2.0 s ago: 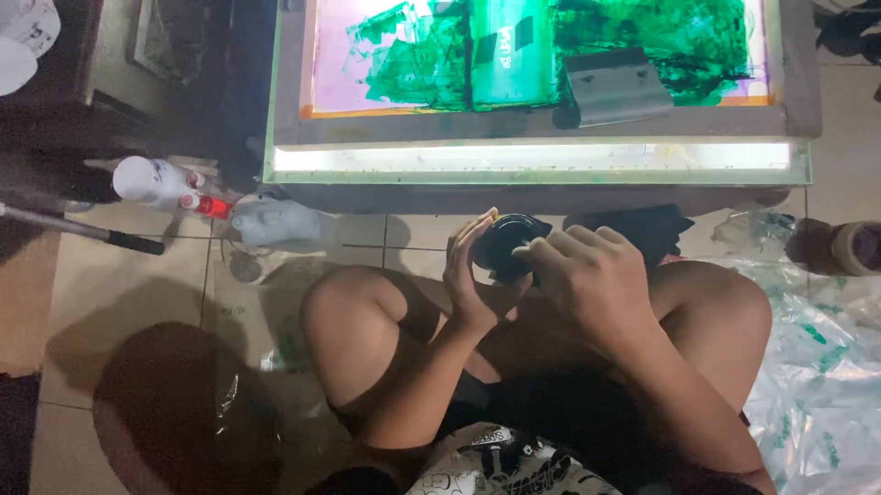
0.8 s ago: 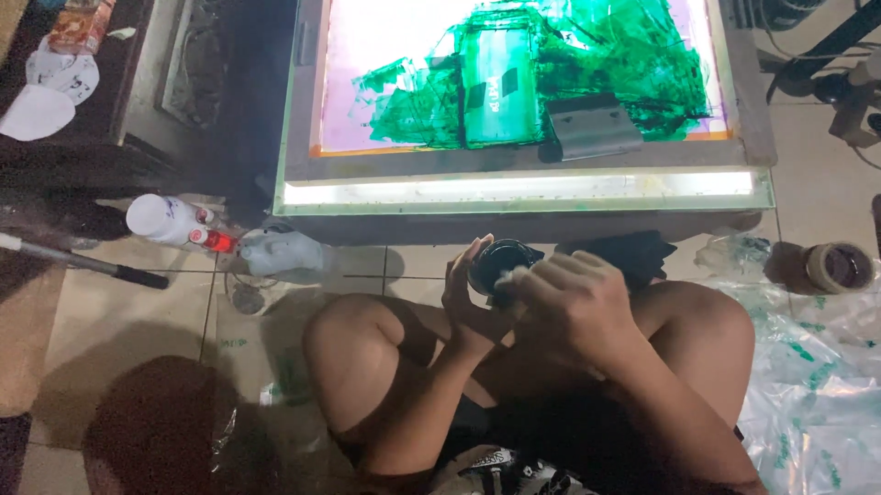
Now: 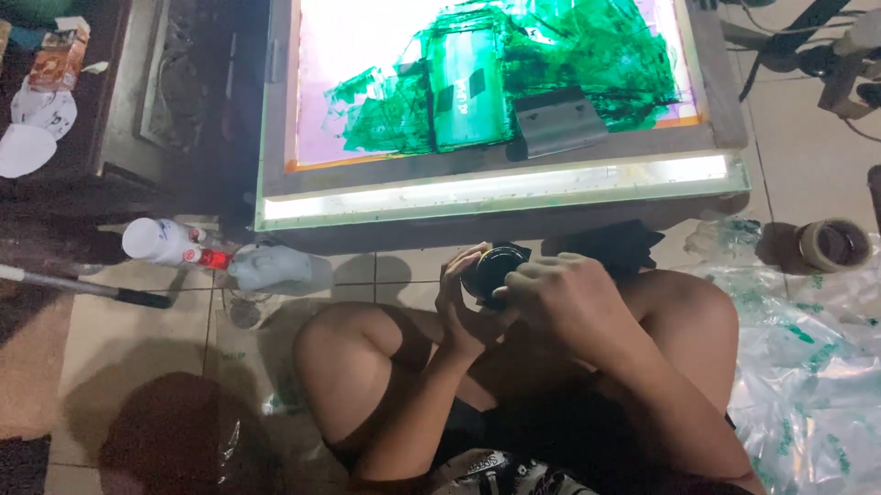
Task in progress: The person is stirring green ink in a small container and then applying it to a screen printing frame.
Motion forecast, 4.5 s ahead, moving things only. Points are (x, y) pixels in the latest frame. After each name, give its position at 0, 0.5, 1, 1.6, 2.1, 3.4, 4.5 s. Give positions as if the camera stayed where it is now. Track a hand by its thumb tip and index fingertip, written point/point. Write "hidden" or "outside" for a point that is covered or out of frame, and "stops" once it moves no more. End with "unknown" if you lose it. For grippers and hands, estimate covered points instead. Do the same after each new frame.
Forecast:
small jar of dark green ink: (491, 272) (486, 268) (490, 231) (473, 203) (475, 206) (461, 208) (455, 208)
ink stirring spatula: (500, 290) (492, 292) (513, 236) (505, 208) (502, 197) (490, 221) (477, 202)
left hand: (523, 287)/(479, 253) (520, 289)/(471, 251) (524, 255)/(470, 206) (510, 220)/(451, 180) (508, 220)/(452, 182) (501, 224)/(435, 190) (492, 216)/(426, 193)
right hand: (513, 285)/(518, 299) (501, 285)/(512, 300) (532, 237)/(541, 252) (520, 215)/(516, 213) (518, 205)/(516, 205) (497, 230)/(508, 233) (494, 209)/(488, 210)

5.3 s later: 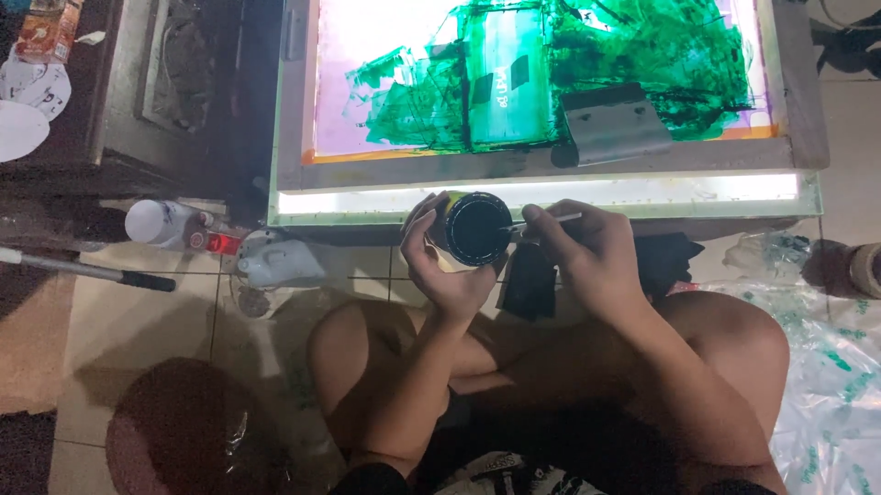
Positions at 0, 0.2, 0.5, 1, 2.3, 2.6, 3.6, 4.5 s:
small jar of dark green ink: (469, 230) (470, 230) (474, 229) (480, 232) (484, 232) (487, 232) (495, 241) (497, 240)
ink stirring spatula: (523, 226) (524, 223) (526, 224) (530, 228) (528, 234) (523, 241) (516, 255) (522, 245)
left hand: (506, 226)/(432, 210) (501, 227)/(430, 209) (513, 230)/(437, 211) (522, 237)/(441, 212) (525, 242)/(447, 214) (523, 241)/(448, 213) (532, 253)/(463, 220) (533, 253)/(468, 217)
right hand: (533, 211)/(526, 234) (537, 206)/(529, 226) (542, 212)/(540, 227) (540, 219)/(544, 225) (540, 226)/(545, 232) (542, 247)/(548, 246) (532, 255)/(533, 267) (532, 244)/(533, 262)

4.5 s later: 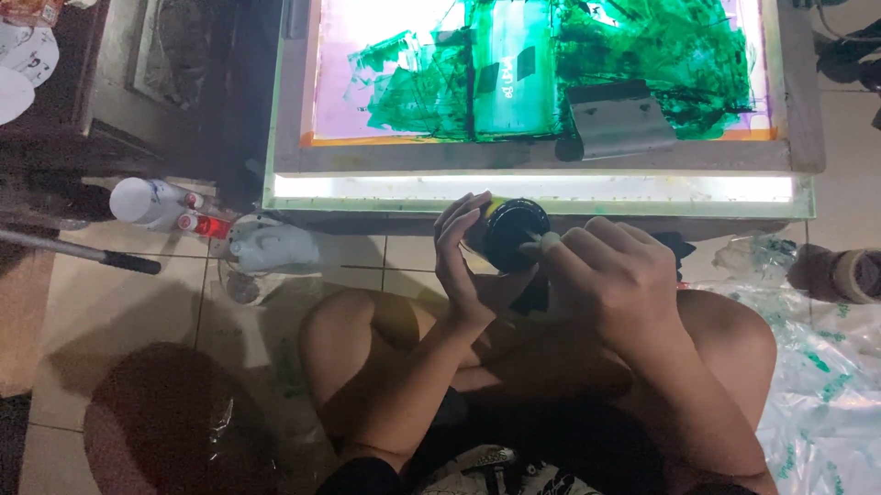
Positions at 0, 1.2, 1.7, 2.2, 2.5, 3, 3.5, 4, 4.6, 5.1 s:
ink stirring spatula: (534, 239) (520, 266) (534, 236) (521, 252) (537, 244) (538, 269) (531, 276) (525, 264) (539, 242) (532, 269)
left hand: (542, 248)/(478, 209) (545, 256)/(482, 213) (544, 252)/(477, 210) (544, 249)/(487, 215) (549, 251)/(485, 216) (551, 256)/(485, 217) (549, 260)/(486, 219) (553, 264)/(492, 221) (553, 263)/(489, 219) (553, 262)/(485, 216)
right hand: (545, 238)/(545, 257) (535, 257)/(533, 279) (556, 238)/(544, 245) (534, 245)/(534, 267) (553, 248)/(546, 255) (543, 264)/(548, 285) (538, 270)/(544, 293) (533, 254)/(545, 275) (552, 241)/(561, 252) (538, 265)/(544, 282)

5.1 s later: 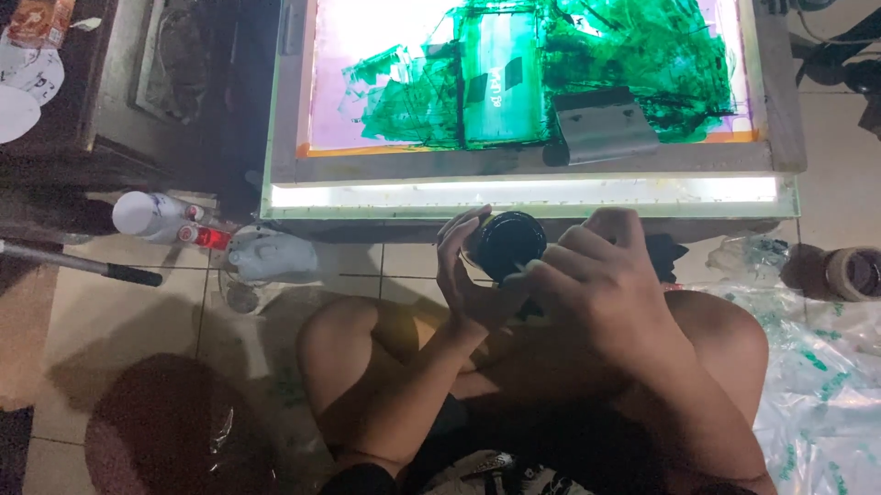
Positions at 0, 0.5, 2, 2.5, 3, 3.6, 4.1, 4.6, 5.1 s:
small jar of dark green ink: (505, 245) (508, 249) (510, 252) (510, 251) (508, 247) (504, 241) (496, 237) (492, 237) (468, 227)
ink stirring spatula: (522, 269) (525, 256) (529, 250) (523, 257) (532, 273) (538, 242) (538, 234) (545, 218) (516, 197)
left hand: (543, 263)/(476, 220) (549, 263)/(480, 221) (552, 268)/(491, 220) (542, 271)/(490, 225) (543, 266)/(482, 217) (537, 256)/(477, 213) (525, 250)/(468, 214) (521, 250)/(464, 212) (502, 239)/(434, 202)
right hand: (528, 264)/(534, 281) (534, 255)/(539, 268) (543, 261)/(543, 266) (531, 258)/(526, 257) (543, 275)/(549, 283) (556, 243)/(558, 256) (550, 231)/(550, 250) (556, 208)/(560, 234) (646, 154)/(551, 206)

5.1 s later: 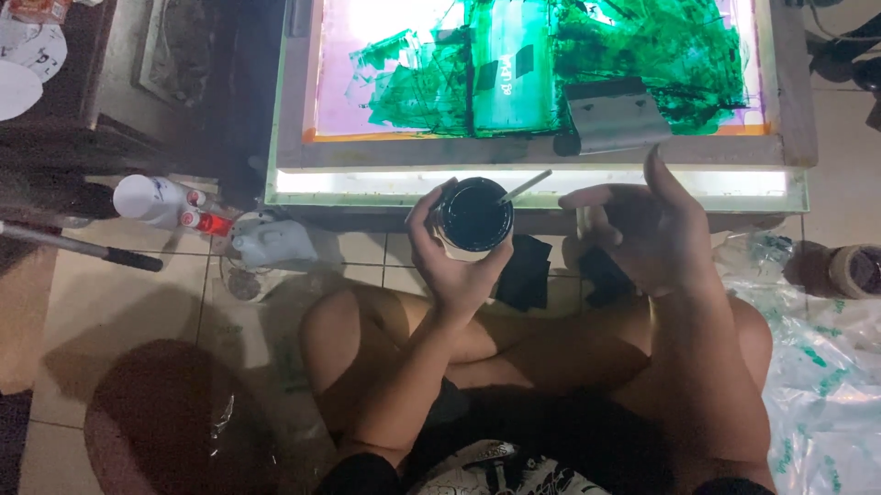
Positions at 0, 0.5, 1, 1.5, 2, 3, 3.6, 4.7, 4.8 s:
small jar of dark green ink: (474, 217) (492, 225) (499, 226) (497, 224) (510, 228) (506, 228) (500, 225) (506, 230) (506, 232)
ink stirring spatula: (523, 187) (530, 227) (525, 235) (539, 237) (532, 236) (530, 240) (538, 221) (553, 225) (551, 232)
left hand: (508, 230)/(440, 191) (524, 235)/(458, 198) (536, 241)/(467, 197) (531, 246)/(456, 190) (535, 252)/(473, 192) (540, 250)/(475, 190) (530, 242)/(470, 189) (532, 245)/(481, 196) (526, 246)/(481, 198)
right hand: (659, 145)/(560, 197) (526, 239)/(532, 216) (536, 245)/(524, 245) (551, 239)/(553, 237) (556, 260)/(530, 249) (547, 249)/(531, 251) (548, 222)/(552, 219) (581, 227)/(576, 211) (580, 227)/(579, 213)

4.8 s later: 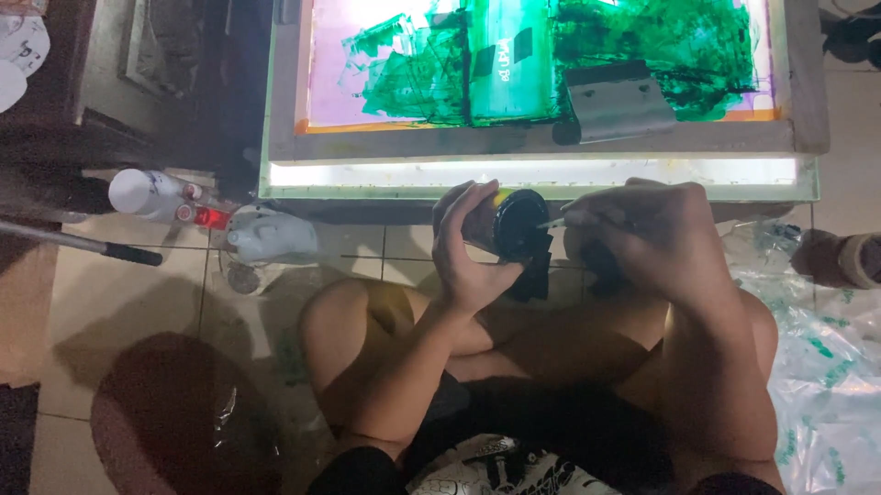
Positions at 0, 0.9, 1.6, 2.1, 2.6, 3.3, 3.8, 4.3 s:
small jar of dark green ink: (507, 224) (498, 221) (492, 212) (494, 210) (502, 212) stops
ink stirring spatula: (553, 224) (549, 215) (555, 210) (573, 199) (585, 197) (604, 187) (602, 189) (600, 194)
left hand: (527, 239)/(481, 189) (528, 237)/(458, 186) (522, 235)/(451, 176) (525, 232)/(454, 174) (535, 237)/(468, 176) stops
right hand: (583, 219)/(582, 205) (575, 220)/(574, 206) (592, 225)/(594, 204) (616, 215)/(620, 195) (631, 220)/(639, 197) (677, 224)/(693, 217) stops

